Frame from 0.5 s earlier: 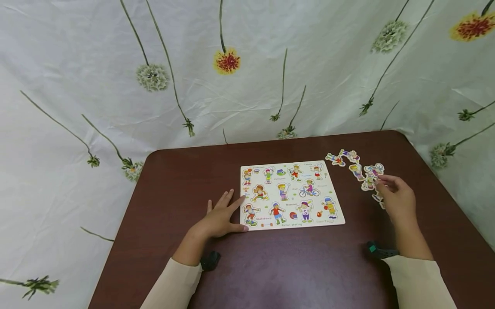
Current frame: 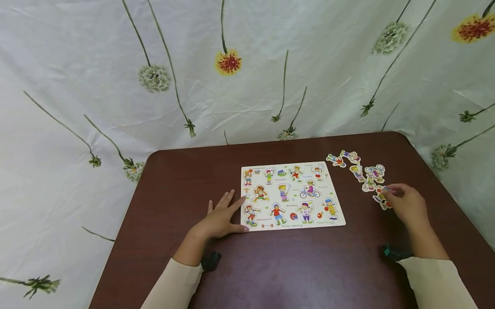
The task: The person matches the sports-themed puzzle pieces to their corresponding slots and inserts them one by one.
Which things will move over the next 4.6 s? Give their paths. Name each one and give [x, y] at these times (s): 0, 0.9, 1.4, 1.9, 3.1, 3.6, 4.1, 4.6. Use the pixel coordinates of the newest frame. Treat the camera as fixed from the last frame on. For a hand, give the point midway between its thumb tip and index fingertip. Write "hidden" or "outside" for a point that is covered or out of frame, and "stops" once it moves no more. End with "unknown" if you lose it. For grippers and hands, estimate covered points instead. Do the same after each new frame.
table tennis player puzzle piece with blue cap: [381, 197] [381, 196] [375, 191] [362, 192] [333, 208] stops
right hand: [374, 189] [373, 191] [367, 188] [352, 190] [326, 207] [322, 209] [320, 210] unknown

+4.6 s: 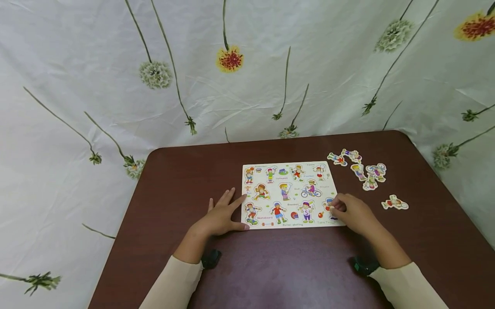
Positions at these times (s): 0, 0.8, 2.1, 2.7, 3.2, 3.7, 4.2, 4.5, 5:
small red-shirted athlete puzzle piece: [395, 203] [395, 203] [395, 203] [393, 202] [392, 202] [381, 196] [362, 186] [350, 181] [331, 173]

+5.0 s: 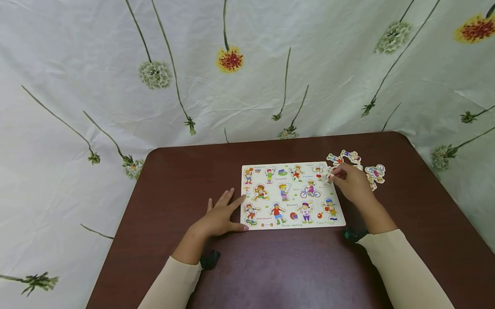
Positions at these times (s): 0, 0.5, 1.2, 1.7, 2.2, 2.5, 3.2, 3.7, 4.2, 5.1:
small red-shirted athlete puzzle piece: [330, 174] [321, 172] stops
right hand: [322, 175] [312, 173] [308, 173] [308, 173] [309, 172] [312, 171] [334, 168] [352, 169] [358, 182] [356, 184]

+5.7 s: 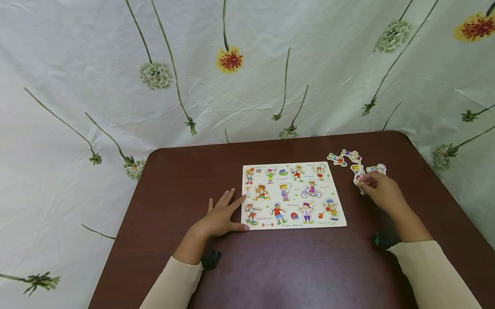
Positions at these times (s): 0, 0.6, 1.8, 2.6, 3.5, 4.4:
green-shirted athlete puzzle piece: [360, 182] [347, 177] [298, 174] [274, 174] stops
right hand: [349, 183] [336, 177] [287, 175] [264, 174] [258, 175] [261, 172]

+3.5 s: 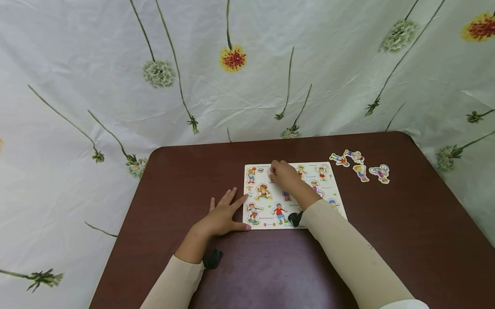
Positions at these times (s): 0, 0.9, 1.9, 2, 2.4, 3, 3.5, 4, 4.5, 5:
roller skater puzzle piece with red shirt and blue trousers: [340, 160] [340, 160] [340, 160] [340, 160] [340, 160] [340, 160] [339, 160] [339, 160] [340, 158] [329, 163]
right hand: [260, 174] [263, 171] [288, 161] [293, 161] [309, 159] [329, 159] [329, 160] [329, 162] [331, 158] [321, 162]

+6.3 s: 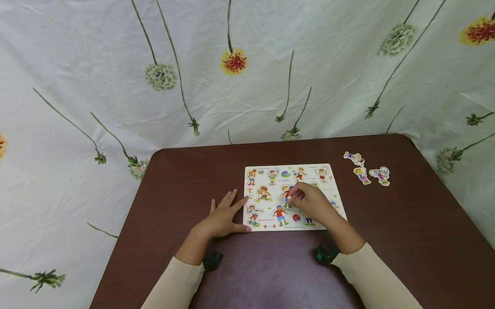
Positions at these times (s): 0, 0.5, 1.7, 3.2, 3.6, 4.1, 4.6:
roller skater puzzle piece with red shirt and blue trousers: [288, 197] [279, 212] stops
right hand: [279, 198] [271, 213] [270, 215] [280, 187] [291, 178] [309, 168] [335, 159]

